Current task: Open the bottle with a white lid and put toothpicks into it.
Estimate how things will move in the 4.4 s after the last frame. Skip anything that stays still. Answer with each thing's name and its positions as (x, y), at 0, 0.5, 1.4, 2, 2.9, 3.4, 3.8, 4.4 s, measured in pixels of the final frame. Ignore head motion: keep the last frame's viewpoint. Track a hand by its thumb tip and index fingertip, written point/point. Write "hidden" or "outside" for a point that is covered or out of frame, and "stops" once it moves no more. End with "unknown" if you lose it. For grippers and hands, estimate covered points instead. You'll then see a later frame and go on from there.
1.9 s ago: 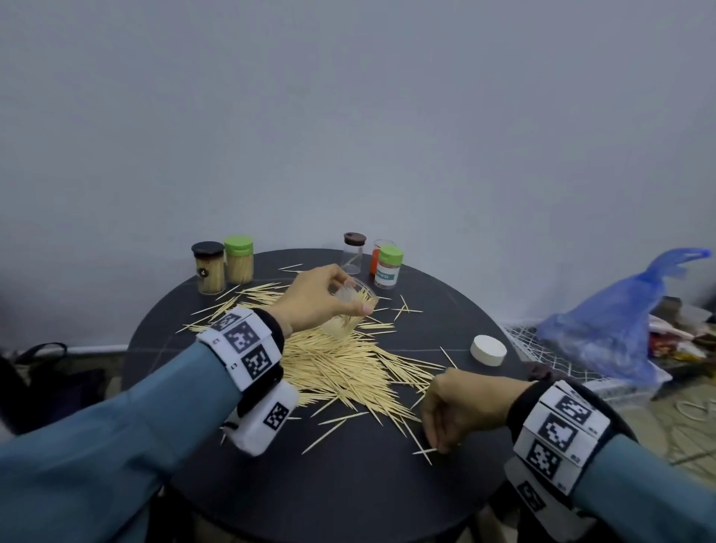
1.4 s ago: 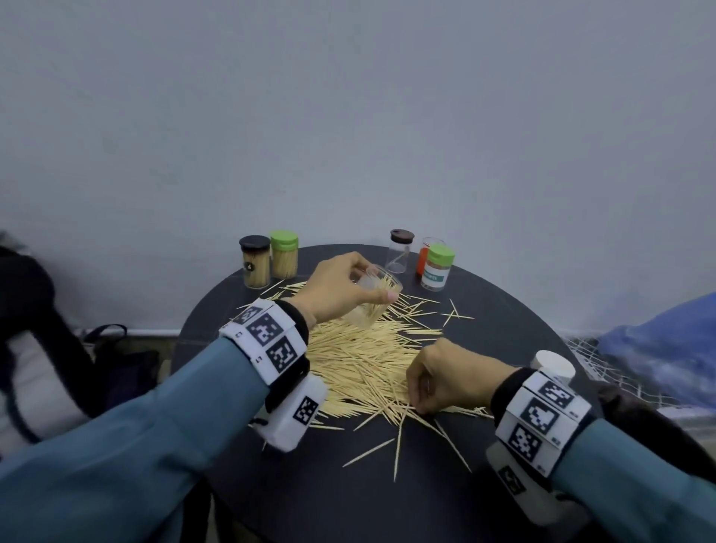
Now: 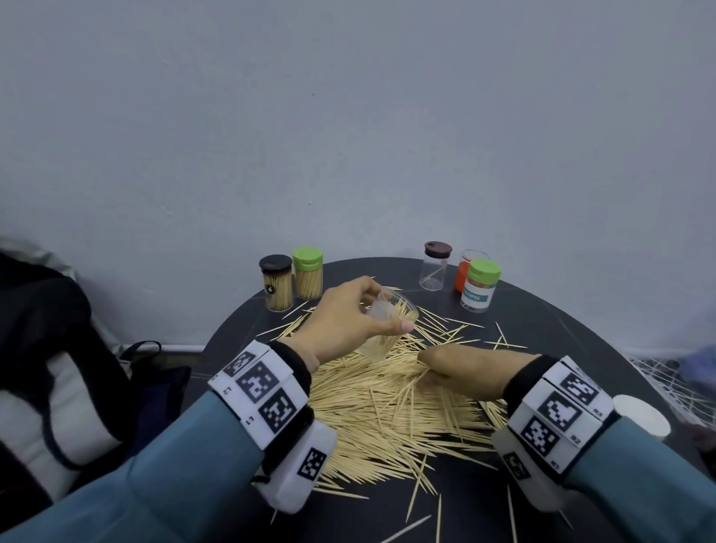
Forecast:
clear plastic toothpick bottle: (387, 325) (382, 312) (424, 348) (432, 355) (416, 339) (394, 336) (362, 324) (297, 314)
bunch of toothpicks: hidden (436, 330) (464, 277) (470, 295) (425, 331) hidden hidden hidden
left hand: (414, 321)/(392, 293) (411, 307)/(384, 280) (455, 347)/(434, 317) (463, 360)/(444, 323) (446, 338)/(425, 308) (420, 331)/(407, 302) (384, 323)/(372, 295) (322, 306)/(309, 282)
right hand: (415, 375)/(416, 375) (423, 325)/(424, 338) (454, 260)/(447, 252) (462, 278)/(461, 276) (440, 286)/(411, 297) (424, 282)/(403, 282) (388, 282)/(373, 281) (345, 383)/(334, 356)

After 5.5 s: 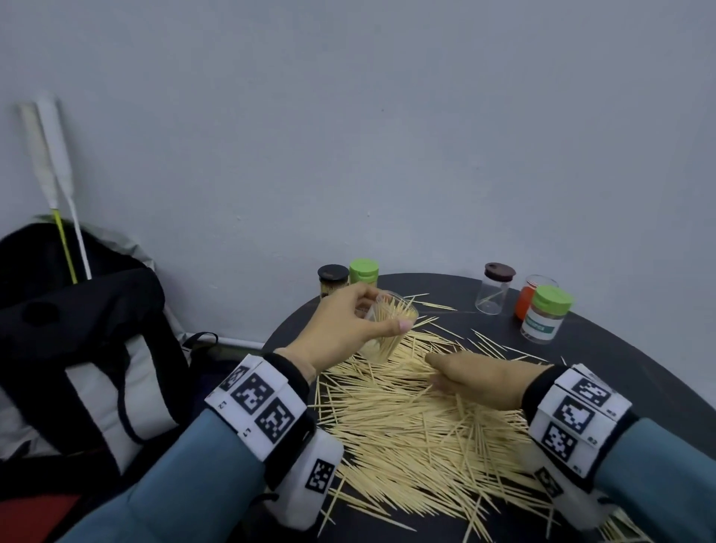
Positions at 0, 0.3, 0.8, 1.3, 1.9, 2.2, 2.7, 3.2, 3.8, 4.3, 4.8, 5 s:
clear plastic toothpick bottle: (385, 327) (411, 329) (454, 343) (480, 354) (487, 351) (479, 348) (464, 334) (460, 337) (450, 335) stops
bunch of toothpicks: hidden (471, 343) (540, 285) (499, 314) (494, 340) (484, 339) hidden hidden hidden hidden hidden hidden
bunch of toothpicks: hidden hidden hidden hidden hidden hidden hidden hidden hidden (495, 363) (497, 367) (508, 332)
left hand: (412, 322)/(394, 294) (441, 321)/(420, 292) (486, 339)/(463, 309) (514, 348)/(490, 314) (519, 345)/(493, 313) (508, 343)/(484, 309) (492, 325)/(465, 296) (489, 328)/(461, 297) (482, 331)/(454, 299) stops
right hand: (423, 376)/(423, 373) (459, 334)/(461, 351) (536, 263)/(530, 265) (501, 296)/(474, 286) (499, 306)/(485, 308) (504, 298)/(488, 286) (494, 425)/(449, 373) (471, 411)/(455, 389) (470, 390)/(470, 387) (484, 371)/(499, 385) (487, 374)/(488, 377) (493, 344)/(483, 335)

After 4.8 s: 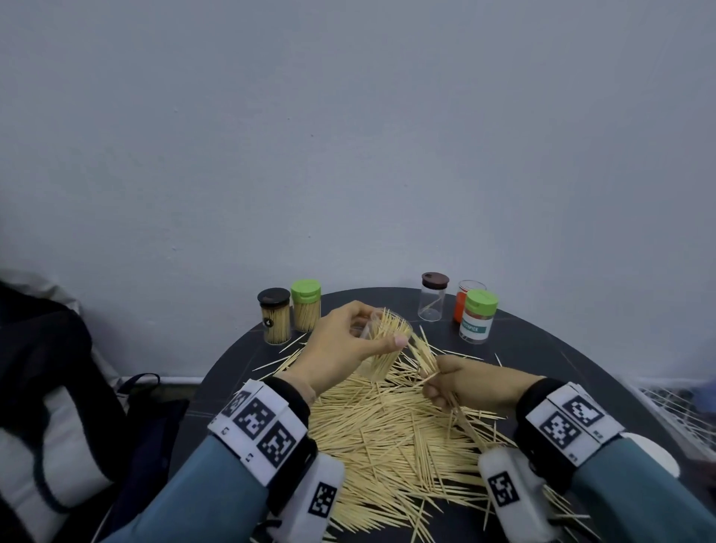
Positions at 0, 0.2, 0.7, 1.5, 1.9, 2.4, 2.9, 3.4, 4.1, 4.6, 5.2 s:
clear plastic toothpick bottle: (381, 346) (381, 345) (389, 367) (398, 371) (398, 372) (395, 363) (385, 333) (389, 344) (307, 313) (239, 305) (244, 311)
bunch of toothpicks: (433, 371) (439, 337) (459, 302) (419, 343) (411, 350) (400, 351) hidden hidden hidden hidden hidden
left hand: (407, 335)/(385, 307) (409, 336)/(384, 307) (419, 363)/(398, 331) (428, 363)/(412, 333) (431, 364)/(414, 330) (424, 358)/(406, 328) (412, 357)/(397, 311) (415, 374)/(405, 327) (326, 317)/(306, 287) (260, 298)/(239, 274) (265, 303)/(246, 278)
right hand: (425, 379)/(424, 381) (427, 349)/(416, 342) (442, 304)/(442, 291) (417, 351)/(396, 331) (413, 331)/(394, 342) (417, 330)/(397, 336) (402, 340)/(407, 339) (401, 337)/(405, 339) (373, 348)/(363, 338) (303, 353)/(281, 341) (324, 390)/(320, 370)

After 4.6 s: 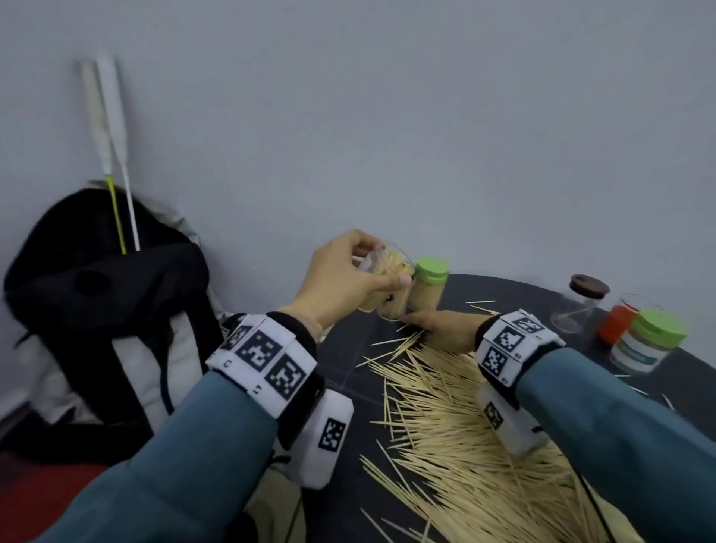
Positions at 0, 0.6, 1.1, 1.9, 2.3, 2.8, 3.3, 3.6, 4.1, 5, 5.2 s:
clear plastic toothpick bottle: (381, 277) (391, 285) (399, 290) (432, 301) (508, 324) (558, 372) (577, 384) (573, 374) (584, 381) (553, 347) (555, 351)
bunch of toothpicks: hidden hidden hidden (519, 352) (572, 368) (673, 321) (624, 341) (604, 341) (617, 368) hidden hidden
left hand: (409, 274)/(384, 243) (420, 283)/(394, 248) (428, 291)/(403, 254) (468, 304)/(440, 264) (550, 337)/(517, 289) (608, 388)/(570, 338) (631, 390)/(589, 341) (623, 375)/(585, 327) (637, 394)/(597, 343) (597, 366)/(562, 319) (595, 380)/(568, 330)
right hand: (422, 339)/(396, 318) (451, 388)/(442, 362) (467, 382)/(469, 367) (513, 348)/(509, 362) (559, 359)/(559, 378) (660, 302)/(659, 306) (618, 323)/(587, 321) (585, 340)/(560, 332) (650, 318)/(608, 330) (589, 351)/(582, 337) (585, 359)/(588, 355)

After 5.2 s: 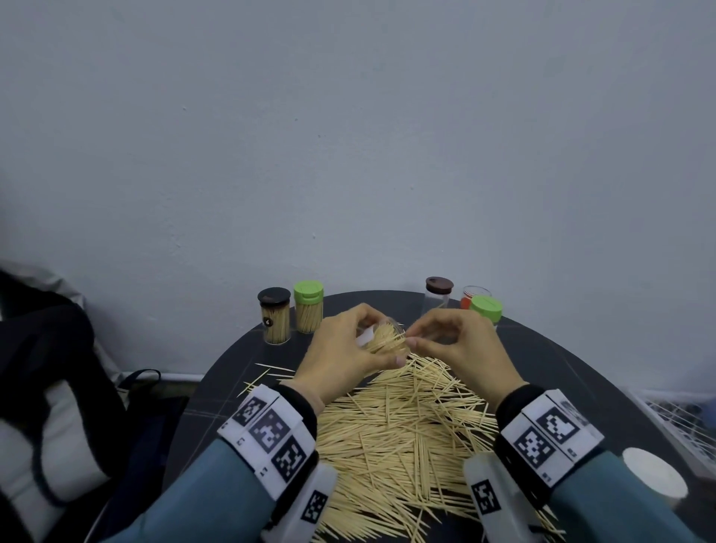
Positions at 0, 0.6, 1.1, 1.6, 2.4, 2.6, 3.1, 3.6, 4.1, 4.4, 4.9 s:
clear plastic toothpick bottle: (383, 340) (378, 354) (356, 356) (241, 344) (233, 344) (235, 344) (248, 342) (258, 341) (275, 335) (300, 335) (344, 353)
pile of loose toothpicks: (403, 448) (403, 448) (403, 448) (379, 438) (378, 432) (385, 435) (394, 442) stops
bunch of toothpicks: hidden hidden hidden hidden hidden hidden hidden hidden (357, 375) (375, 349) (420, 340)
left hand: (410, 357)/(392, 322) (406, 373)/(393, 331) (385, 366)/(373, 328) (263, 348)/(252, 313) (257, 348)/(246, 309) (260, 347)/(247, 309) (272, 346)/(261, 306) (282, 344)/(271, 305) (300, 341)/(287, 302) (324, 342)/(311, 305) (371, 361)/(359, 324)
right hand: (403, 342)/(404, 338) (392, 354)/(392, 344) (381, 348)/(380, 345) (282, 518)/(260, 394) (294, 485)/(295, 368) (301, 457)/(306, 370) (316, 404)/(329, 390) (329, 400)/(343, 391) (346, 377)/(354, 384) (366, 344)/(367, 360) (410, 319)/(398, 325)

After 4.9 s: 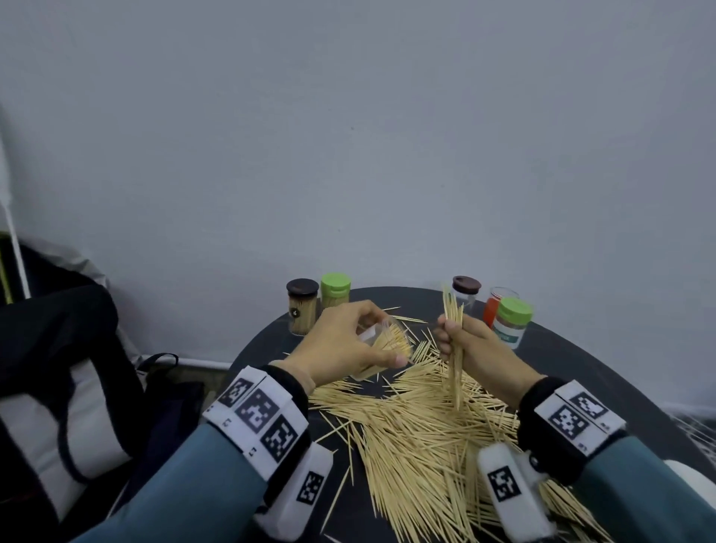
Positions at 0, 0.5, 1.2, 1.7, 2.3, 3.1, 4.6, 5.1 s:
clear plastic toothpick bottle: (379, 348) (403, 369) (410, 363) (414, 360) (414, 349) (399, 345) (391, 355) (391, 355)
bunch of toothpicks: (454, 339) (478, 293) (426, 333) (429, 345) (425, 335) hidden hidden hidden
left hand: (409, 358)/(394, 320) (434, 379)/(422, 340) (440, 350)/(423, 331) (444, 359)/(425, 327) (443, 345)/(424, 313) (426, 350)/(406, 315) (423, 364)/(409, 329) (421, 362)/(404, 324)
right hand: (444, 318)/(433, 323) (474, 273)/(469, 274) (430, 307)/(403, 298) (446, 301)/(420, 321) (440, 308)/(418, 288) (424, 313)/(418, 296) (417, 343)/(413, 336) (433, 385)/(426, 368)

